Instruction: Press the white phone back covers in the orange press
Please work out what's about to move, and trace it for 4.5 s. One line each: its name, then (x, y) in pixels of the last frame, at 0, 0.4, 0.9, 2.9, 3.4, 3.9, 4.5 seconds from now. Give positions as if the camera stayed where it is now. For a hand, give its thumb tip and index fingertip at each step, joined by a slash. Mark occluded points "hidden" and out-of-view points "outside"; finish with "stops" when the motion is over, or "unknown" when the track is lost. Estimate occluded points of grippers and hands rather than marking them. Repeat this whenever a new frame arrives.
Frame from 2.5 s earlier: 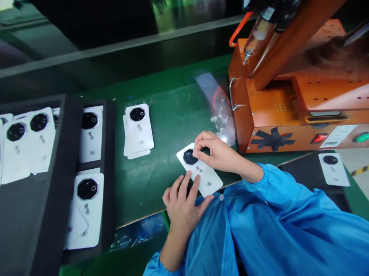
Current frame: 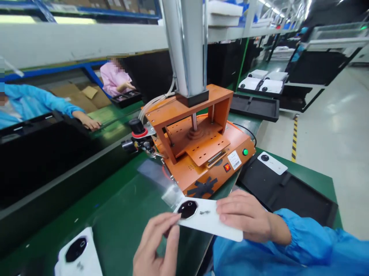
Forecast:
white phone back cover: (208, 218) (250, 173) (221, 148) (214, 156) stops
white phone back cover: (216, 159) (213, 155) (210, 171) (277, 169) (268, 161) (265, 163) (265, 163)
right hand: (235, 228)/(220, 222) (271, 190)/(262, 184) (231, 153)/(221, 150) (275, 170)/(277, 169) (272, 164)/(275, 159) (245, 176)/(242, 170) (205, 237)/(200, 237)

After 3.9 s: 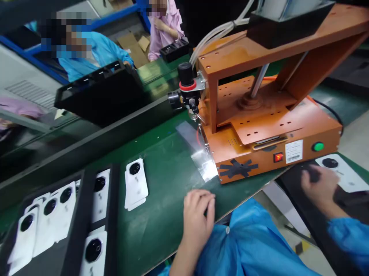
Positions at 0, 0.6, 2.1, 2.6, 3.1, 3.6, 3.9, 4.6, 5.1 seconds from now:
white phone back cover: (137, 180) (137, 180) (137, 180) (137, 180) (137, 180) (106, 192) (118, 187) (148, 220) (140, 223)
clear plastic film sheet: (203, 165) (203, 165) (191, 177) (189, 177) (188, 178) (173, 176) stops
left hand: (211, 199)/(215, 193) (205, 198)/(201, 181) (195, 202)/(194, 193) (192, 201)/(193, 196) (190, 203)/(194, 195) (145, 188)/(140, 185) (131, 183)/(121, 189) (188, 230)/(173, 214) (196, 229)/(183, 214)
right hand: (293, 176)/(293, 168) (223, 209)/(219, 207) (201, 204)/(199, 200) (195, 200)/(191, 193) (198, 204)/(197, 201) (210, 226)/(210, 230) (196, 215)/(199, 221) (181, 177)/(182, 182) (170, 193)/(169, 198)

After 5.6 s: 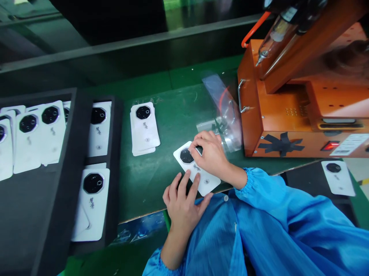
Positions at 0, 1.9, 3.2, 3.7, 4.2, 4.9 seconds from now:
white phone back cover: (338, 120) hidden (357, 113) outside outside outside
white phone back cover: (197, 169) outside outside outside (340, 109) (345, 122)
right hand: (192, 147)/(192, 151) outside outside outside (348, 119)/(329, 112) outside

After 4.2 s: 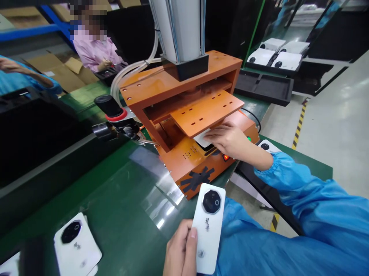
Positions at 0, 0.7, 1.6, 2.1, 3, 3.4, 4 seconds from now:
white phone back cover: (204, 192) (216, 197) (274, 163) (272, 151) (266, 154) stops
white phone back cover: (204, 139) (212, 144) stops
clear plastic film sheet: (161, 207) (161, 207) (161, 207) (161, 207) (147, 208) (146, 209) (144, 201)
right hand: (212, 141)/(205, 140) (259, 153)/(250, 142) (273, 162)/(273, 163) (273, 148)/(275, 147) (157, 223)/(152, 218) (158, 227)/(158, 227) (182, 243)/(174, 249)

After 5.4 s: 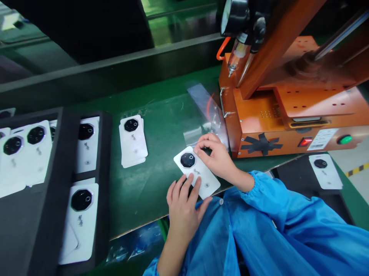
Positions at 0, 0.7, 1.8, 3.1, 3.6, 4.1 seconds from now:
white phone back cover: (197, 172) (197, 172) (196, 171) outside outside outside
right hand: (196, 149)/(195, 153) (190, 154)/(191, 157) (193, 152)/(192, 155) outside outside outside

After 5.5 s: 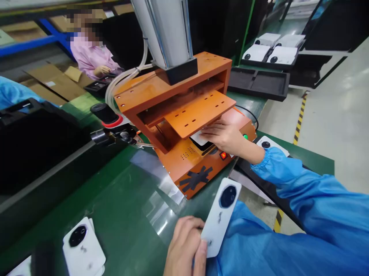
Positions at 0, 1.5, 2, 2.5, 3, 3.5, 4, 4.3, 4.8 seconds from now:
white phone back cover: (221, 217) hidden (266, 168) (273, 147) (263, 153) (263, 153) (263, 153) hidden hidden
white phone back cover: (200, 138) (209, 145) stops
white phone back cover: (9, 242) (9, 242) (9, 242) (9, 242) (9, 242) (9, 242) (9, 242) (9, 242) (9, 230)
clear plastic film sheet: (160, 215) (160, 215) (160, 215) (160, 215) (160, 215) (156, 211) (155, 204) (160, 204) (158, 206)
right hand: (208, 138)/(198, 138) (249, 191)/(247, 184) (264, 175)/(262, 173) (274, 148)/(274, 146) (229, 198)/(224, 199) (148, 208)/(144, 205) (149, 212)/(151, 210) (170, 224)/(164, 226) (189, 223)/(184, 229)

